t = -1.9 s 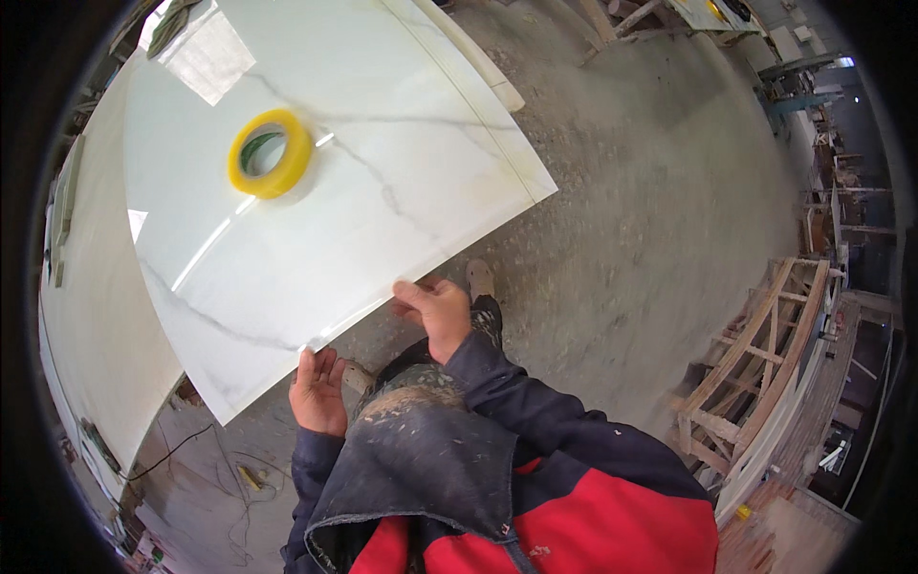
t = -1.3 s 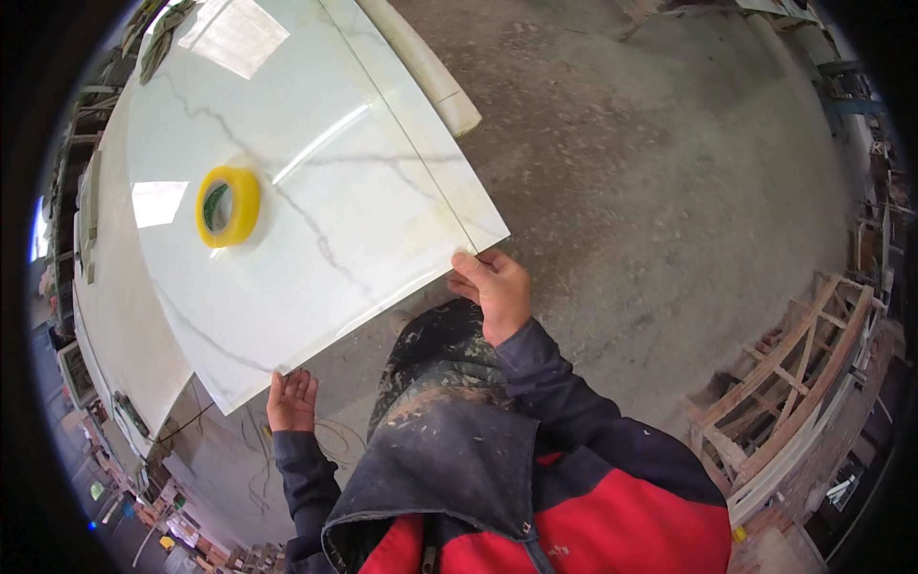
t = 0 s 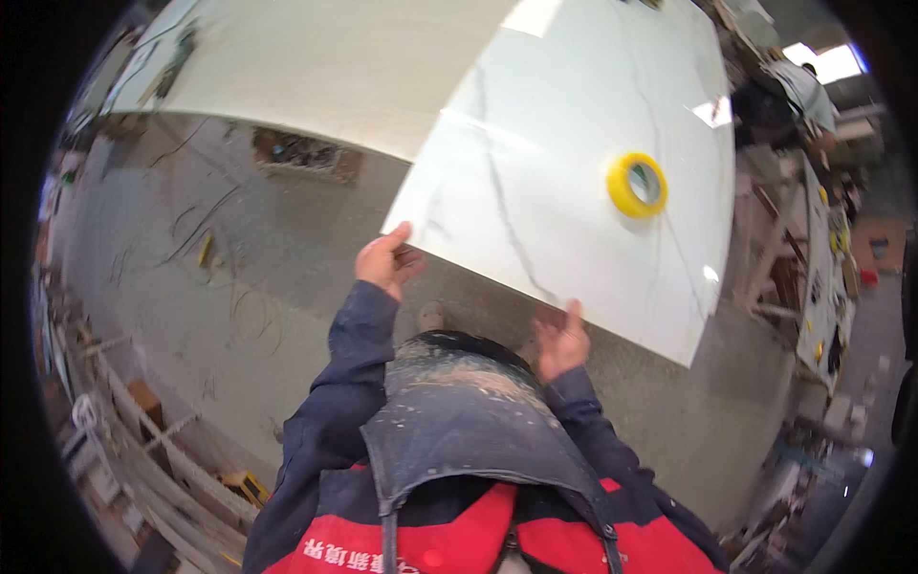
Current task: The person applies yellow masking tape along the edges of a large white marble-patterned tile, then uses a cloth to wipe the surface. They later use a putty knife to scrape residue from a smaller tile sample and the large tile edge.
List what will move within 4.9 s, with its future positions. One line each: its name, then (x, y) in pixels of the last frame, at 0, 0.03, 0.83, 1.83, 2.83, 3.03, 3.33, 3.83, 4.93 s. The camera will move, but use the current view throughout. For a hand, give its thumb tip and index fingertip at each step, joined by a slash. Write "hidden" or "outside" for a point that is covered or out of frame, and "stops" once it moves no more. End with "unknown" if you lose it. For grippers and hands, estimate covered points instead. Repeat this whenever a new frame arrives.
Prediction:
left hand: (405, 223)/(410, 229) (405, 223)/(410, 229) (369, 213)/(378, 223) (381, 225)/(377, 215) (357, 209)/(356, 201) (358, 204)/(356, 198) (374, 196)/(365, 184) (649, 331)/(649, 301) (704, 131)/(702, 113)
right hand: (577, 303)/(562, 303) (566, 299)/(550, 299) (648, 339)/(635, 340) (677, 357)/(666, 355) (656, 353)/(657, 350) (659, 361)/(659, 358) (676, 396)/(673, 393) (701, 411)/(698, 407) (757, 258)/(751, 256)

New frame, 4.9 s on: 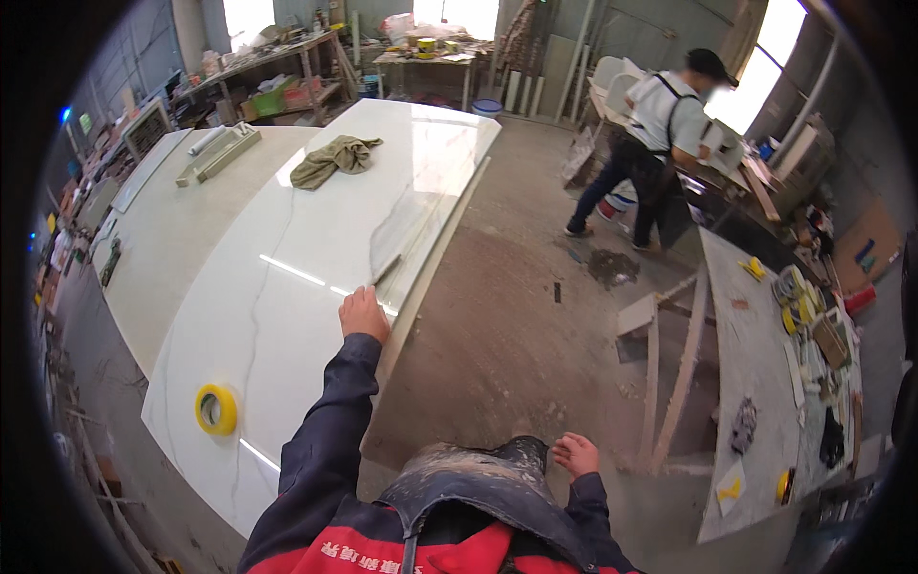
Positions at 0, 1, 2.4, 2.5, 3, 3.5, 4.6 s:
slim metal utility knife: (387, 270) (262, 296) (241, 295) stops
olive-beige cloth: (333, 159) (333, 159) (301, 291) (275, 362) (280, 469) (414, 177) (347, 250)
left hand: (380, 311)/(373, 290) (258, 318)/(257, 321) (470, 475)/(470, 484) (455, 494)/(455, 500) (531, 542)/(524, 541) (451, 525)/(446, 521) (438, 412)/(433, 417)
right hand: (566, 438)/(565, 434) (454, 198)/(452, 193) (305, 271)/(288, 269) (281, 342)/(262, 336) (305, 483)/(277, 485) (408, 185)/(401, 169) (380, 235)/(359, 238)

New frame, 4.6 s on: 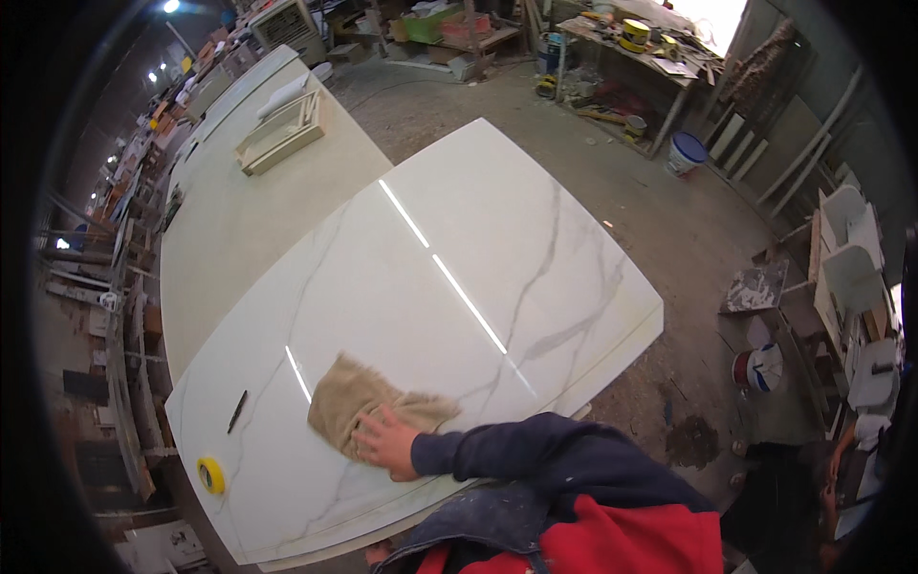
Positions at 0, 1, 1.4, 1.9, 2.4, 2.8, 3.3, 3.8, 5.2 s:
large white marble-patterned slab: (402, 337) (402, 337) (402, 337) (402, 337) (385, 371) (388, 372) (367, 359) (363, 354) (383, 363)
olive-beige cloth: (366, 406) (664, 259) (502, 215) stops
left hand: (399, 538)/(397, 533) (395, 539)/(395, 541) (331, 566)/(334, 564) (265, 569)/(278, 566) (260, 567)/(272, 568) (253, 556)/(264, 564) (245, 552)/(251, 557) (213, 386)/(204, 379) (234, 321)/(231, 327)
right hand: (390, 448)/(365, 437) (682, 216)/(698, 203) (658, 245)/(677, 236) (635, 304)/(631, 305) (639, 306)/(650, 307) (614, 291)/(642, 300) (626, 290)/(626, 299) (633, 295)/(623, 295) (641, 311)/(635, 313)

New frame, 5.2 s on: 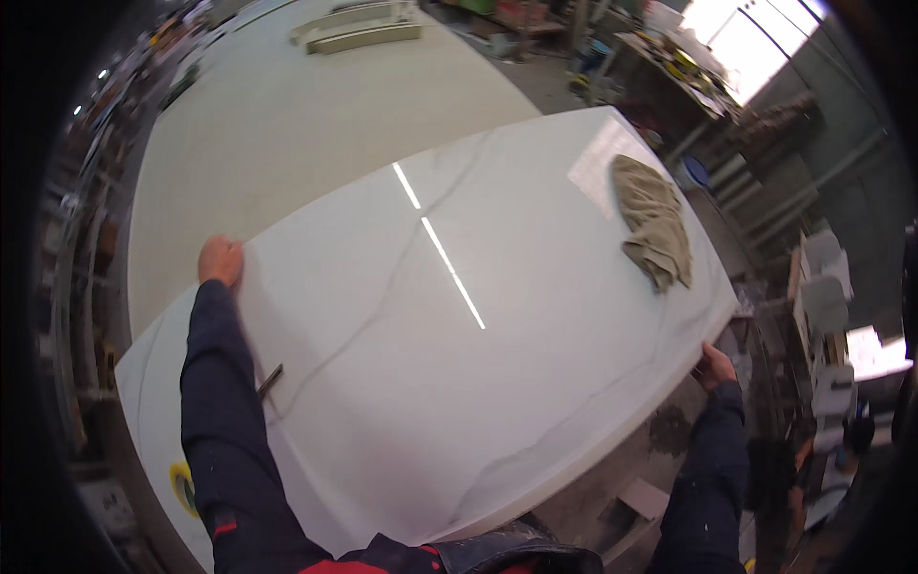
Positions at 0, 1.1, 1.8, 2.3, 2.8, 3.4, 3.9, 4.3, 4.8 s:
large white marble-patterned slab: (423, 337) (356, 411) (317, 394) (345, 379) (359, 380) (290, 400) stops
left hand: (235, 244)/(226, 250) outside (275, 556)/(278, 530) (271, 558)/(275, 532) (302, 560)/(307, 541) outside outside outside (159, 547)/(163, 542)
right hand: (705, 342)/(694, 342) (639, 358)/(615, 347) (648, 349)/(629, 344) (641, 364)/(621, 353) (626, 387)/(593, 375) (437, 527)/(435, 513) outside outside (166, 547)/(174, 542)

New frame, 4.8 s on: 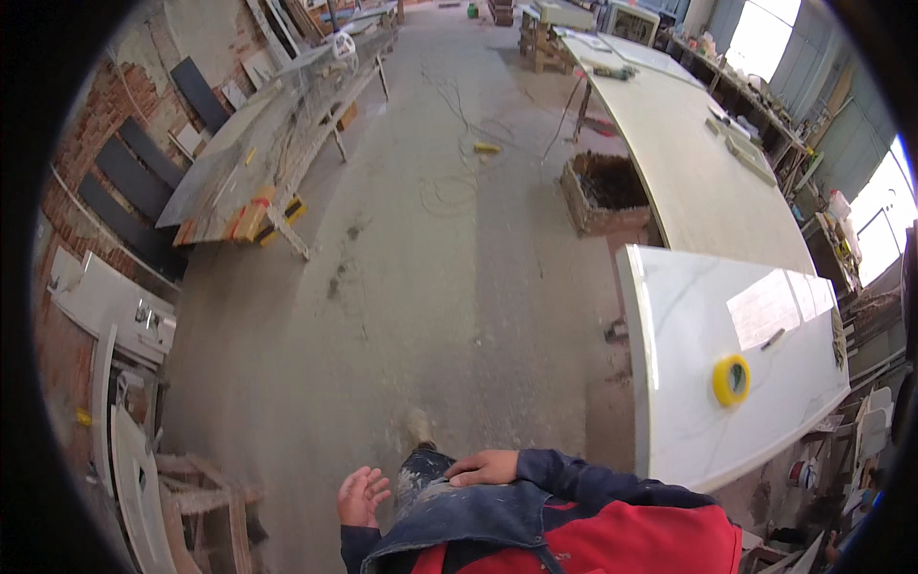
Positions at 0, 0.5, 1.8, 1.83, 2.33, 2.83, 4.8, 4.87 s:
small marble tile with putty: hidden (564, 30) (564, 30) (564, 30) (564, 30) (564, 30) (576, 7) (578, 8)
putty knife with yellow-black handle: hidden hidden (563, 29) (563, 29) (563, 29) (564, 29) (570, 2) (574, 3)
left hand: (359, 475)/(365, 468) (350, 254)/(358, 257) (453, 52)/(456, 55) (452, 50)/(455, 54) (477, 36)/(479, 40) (548, 24)/(550, 29) (564, 6)/(572, 9) (567, 7)/(575, 10)
right hand: (455, 481)/(449, 475) (410, 316)/(411, 332) (500, 69)/(503, 73) (501, 65)/(504, 69) (540, 38)/(546, 41) (558, 39)/(566, 40) (570, 8)/(572, 12) (573, 9)/(576, 12)

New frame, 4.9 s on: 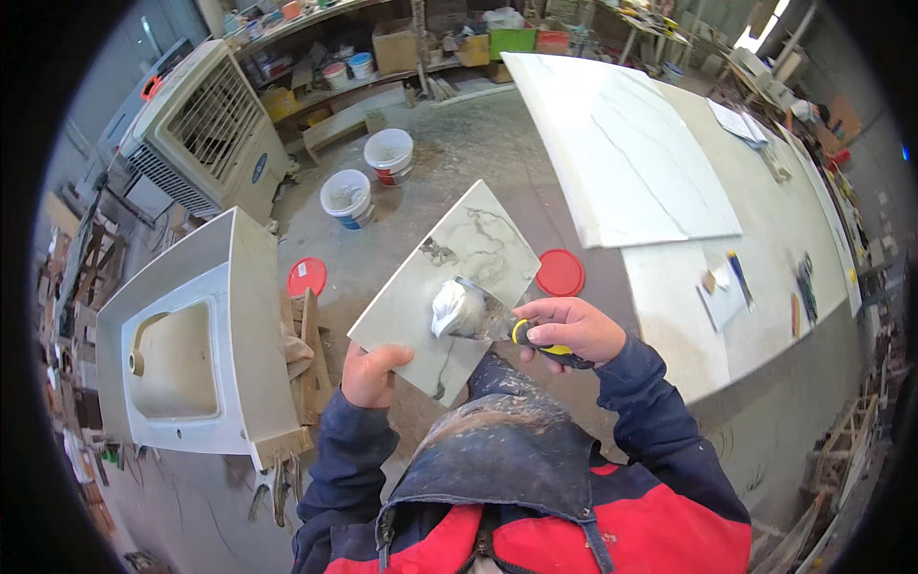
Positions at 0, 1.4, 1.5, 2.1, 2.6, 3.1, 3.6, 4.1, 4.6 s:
small marble tile with putty: (446, 291) (483, 7) (498, 8) (559, 15) (579, 36) (574, 61) (579, 64) (574, 52) (568, 28)
putty knife with yellow-black handle: (516, 330) (516, 7) (522, 1) (554, 9) (501, 71) (543, 178) (547, 185) (529, 176) (526, 3)
left hand: (404, 356)/(408, 307) (438, 16)/(455, 21) (455, 12)/(473, 19) (522, 6)/(538, 15) (556, 12)/(569, 29) (560, 24)/(574, 45) (565, 27)/(578, 46) (560, 18)/(574, 40) (556, 9)/(571, 28)
right hand: (537, 335)/(516, 319) (523, 41)/(528, 35) (529, 33)/(535, 28) (546, 32)/(553, 33) (489, 89)/(498, 105) (533, 197)/(540, 214) (538, 201)/(539, 222) (518, 187)/(516, 206) (505, 18)/(518, 24)

